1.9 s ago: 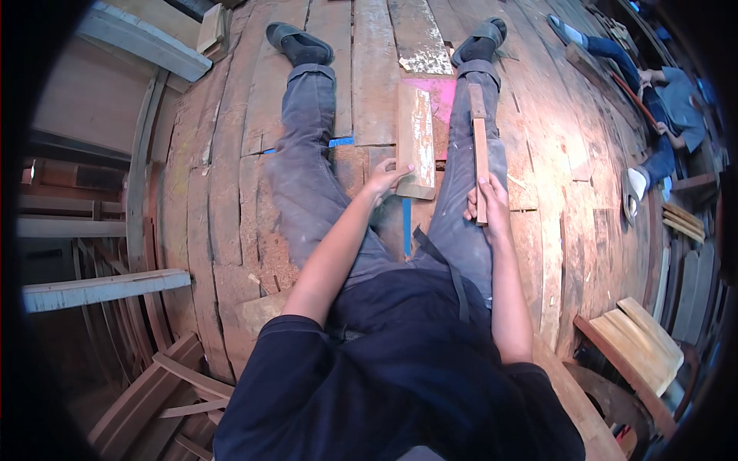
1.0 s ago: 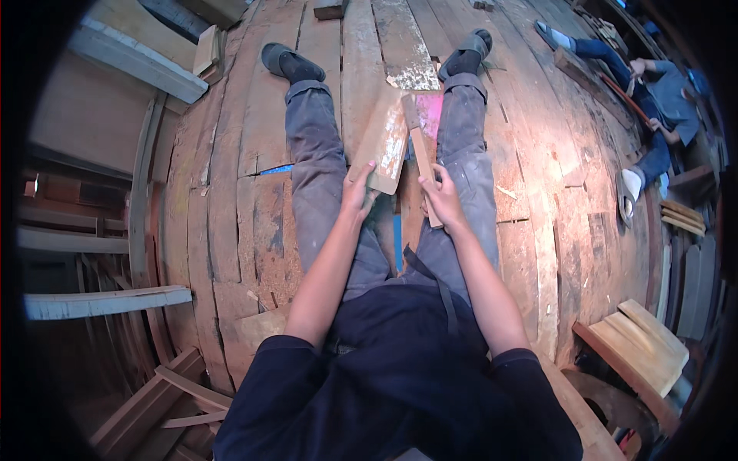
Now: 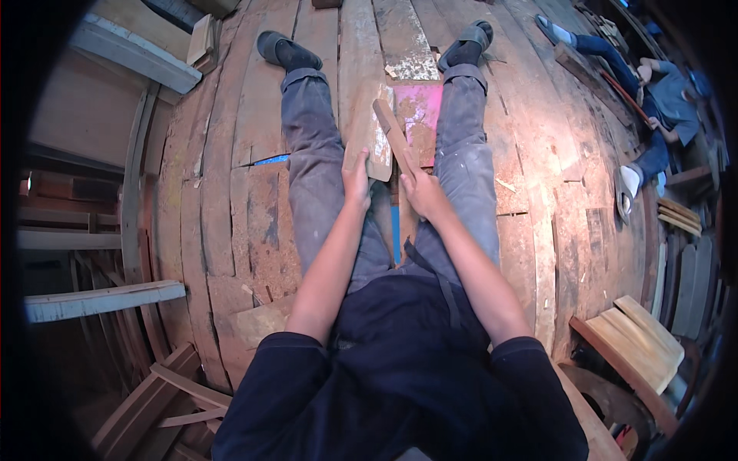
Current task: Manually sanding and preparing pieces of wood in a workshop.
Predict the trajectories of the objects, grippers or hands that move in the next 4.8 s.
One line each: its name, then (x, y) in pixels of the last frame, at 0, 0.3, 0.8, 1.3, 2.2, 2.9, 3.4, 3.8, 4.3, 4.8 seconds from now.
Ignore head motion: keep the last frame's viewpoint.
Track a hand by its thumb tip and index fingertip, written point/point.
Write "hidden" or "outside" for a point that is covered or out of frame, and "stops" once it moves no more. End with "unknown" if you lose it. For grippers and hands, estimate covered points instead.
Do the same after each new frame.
wooden block with flaking white paint: (369, 130) (369, 131) (370, 132) (369, 133) (372, 134) (368, 130) (339, 138) stops
long wooden sanding stick: (399, 148) (398, 141) (400, 138) (395, 138) (420, 145) (406, 141) (367, 166) (345, 177) (399, 148) (360, 168)
left hand: (363, 149)/(357, 143) (362, 149)/(357, 144) (363, 152)/(358, 147) (362, 154)/(361, 150) (347, 146)/(359, 139) (323, 144)/(343, 134) (280, 160)/(285, 153) (266, 153)/(257, 140) outside unknown
right hand: (406, 179)/(408, 150) (397, 162)/(401, 136) (401, 160)/(403, 137) (405, 161)/(407, 136) (438, 173)/(433, 148) (427, 171)/(422, 144) (390, 196)/(385, 165) (378, 202)/(382, 194) (401, 179)/(407, 166) (383, 199)/(384, 185)

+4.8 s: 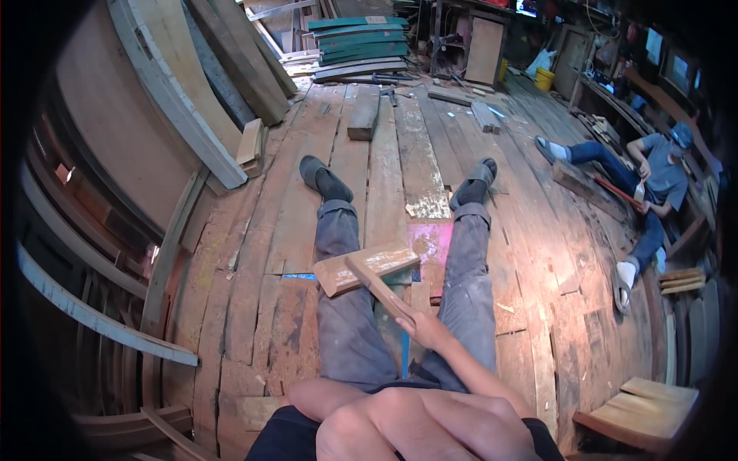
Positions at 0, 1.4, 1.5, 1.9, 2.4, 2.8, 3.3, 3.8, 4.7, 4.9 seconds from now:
long wooden sanding stick: (382, 293) (405, 281) (406, 281) (405, 280) (415, 279) (397, 284) (383, 284) (409, 280) (379, 291) (403, 281)
right hand: (399, 320)/(400, 309) (414, 307)/(416, 285) (414, 307)/(415, 284) (414, 307)/(415, 284) (409, 293)/(413, 275) (397, 302)/(400, 282) (390, 308)/(392, 303) (404, 294)/(407, 284) (390, 312)/(387, 292) (406, 298)/(409, 279)

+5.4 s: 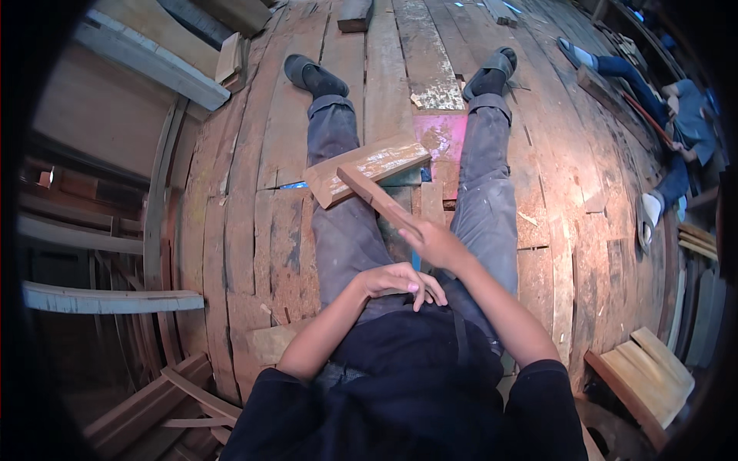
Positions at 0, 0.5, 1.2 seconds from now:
long wooden sanding stick: (382, 204) (419, 183) (415, 199)
left hand: (416, 287)/(415, 310) (427, 283)/(420, 304) (436, 292)/(443, 297)
right hand: (406, 230)/(401, 209) (419, 201)/(423, 187) (420, 216)/(416, 190)

